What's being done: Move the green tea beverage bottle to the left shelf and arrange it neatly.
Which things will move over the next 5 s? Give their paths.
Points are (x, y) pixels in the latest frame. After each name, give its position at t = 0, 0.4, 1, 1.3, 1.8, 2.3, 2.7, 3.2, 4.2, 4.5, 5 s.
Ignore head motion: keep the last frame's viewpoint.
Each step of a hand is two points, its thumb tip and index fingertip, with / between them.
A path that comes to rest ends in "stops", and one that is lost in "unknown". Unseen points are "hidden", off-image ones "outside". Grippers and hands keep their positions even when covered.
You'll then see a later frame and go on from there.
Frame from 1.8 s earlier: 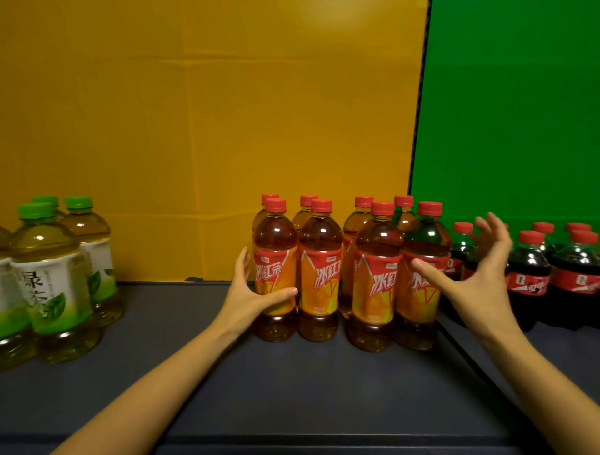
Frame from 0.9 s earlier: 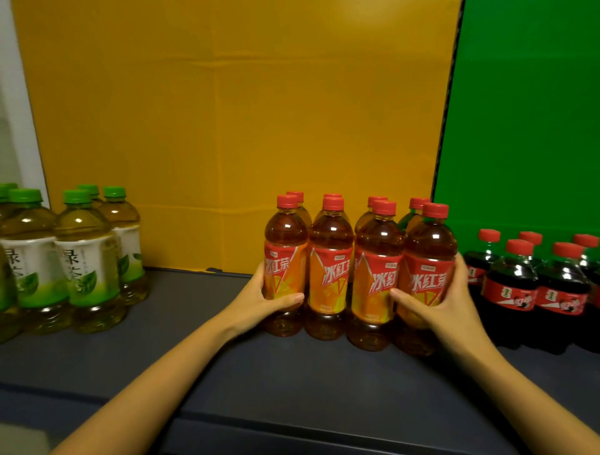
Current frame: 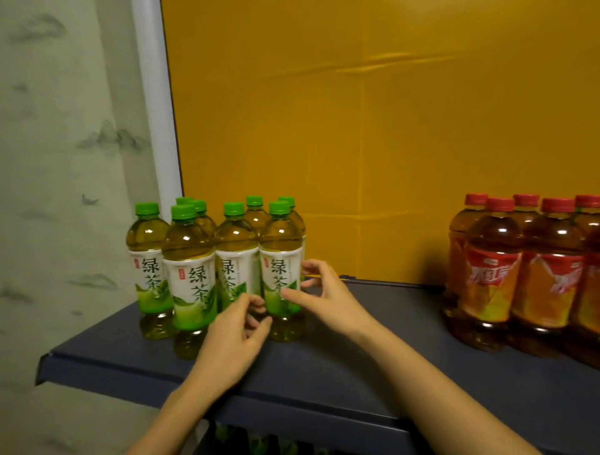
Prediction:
green tea bottle: (282, 271) (297, 265) (360, 258) (363, 257) (367, 255) (347, 236) stops
green tea bottle: (295, 235) (295, 235) (286, 253) (314, 255) (332, 254) (319, 249) stops
green tea bottle: (237, 269) (237, 269) (237, 269) (237, 269) (237, 269) (237, 269) (241, 271) (350, 264) (378, 273) stops
green tea bottle: (190, 281) (190, 281) (190, 281) (190, 281) (190, 281) (190, 281) (196, 278) (197, 278) (328, 267) (332, 270) (333, 270)
left hand: (268, 318)/(267, 305) (284, 318)/(266, 276) (303, 277)/(263, 255) (329, 279)/(303, 260) (348, 282)/(320, 259) (213, 282)/(208, 259) (208, 302)/(157, 262) (217, 304)/(186, 282) (342, 290)/(327, 265) (348, 300)/(331, 268) (270, 279)/(262, 268)
right hand: (283, 291)/(298, 261) (283, 289)/(306, 262) (345, 277)/(358, 260) (347, 276)/(375, 257) (353, 276)/(379, 255) (245, 292)/(268, 246) (219, 292)/(253, 250) (331, 283)/(356, 240) (360, 289)/(391, 250) (360, 289)/(393, 251) (343, 275)/(347, 247)

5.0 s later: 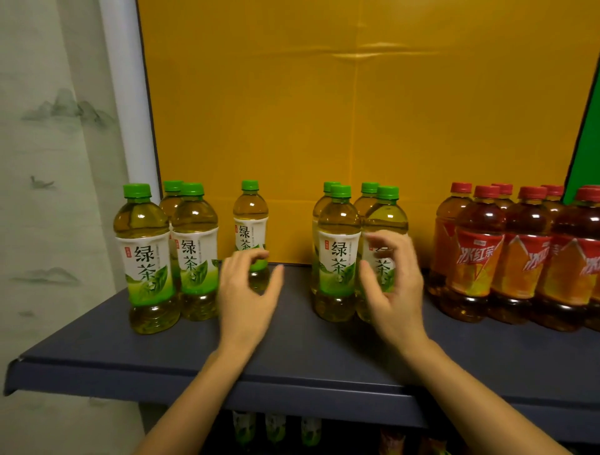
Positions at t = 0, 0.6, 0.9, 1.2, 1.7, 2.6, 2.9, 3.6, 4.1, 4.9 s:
green tea bottle: (250, 236) (249, 236) (255, 236) (285, 239) stops
green tea bottle: (196, 252) (195, 249) (199, 249) (218, 247) (254, 240) stops
green tea bottle: (172, 220) (172, 220) (172, 220) (172, 220) (172, 220) (172, 220) (172, 220) (193, 235) (280, 249) (286, 253)
green tea bottle: (145, 259) (145, 259) (145, 259) (145, 259) (145, 259) (145, 259) (148, 257) (146, 257) (149, 257) (237, 252)
left hand: (283, 265)/(272, 253) (217, 291)/(172, 258) (213, 289)/(174, 262) (226, 286)/(198, 262) (264, 272)/(240, 252) (188, 268)/(170, 235) (181, 293)/(129, 265) (177, 289)/(128, 264) (178, 290)/(136, 265) (255, 289)/(228, 257)
right hand: (363, 257)/(365, 230) (231, 261)/(270, 238) (241, 266)/(273, 242) (271, 268)/(300, 247) (275, 269)/(306, 244) (270, 264)/(307, 231) (211, 251)/(223, 222) (177, 267)/(212, 246) (260, 282)/(292, 258) (277, 280)/(305, 229)

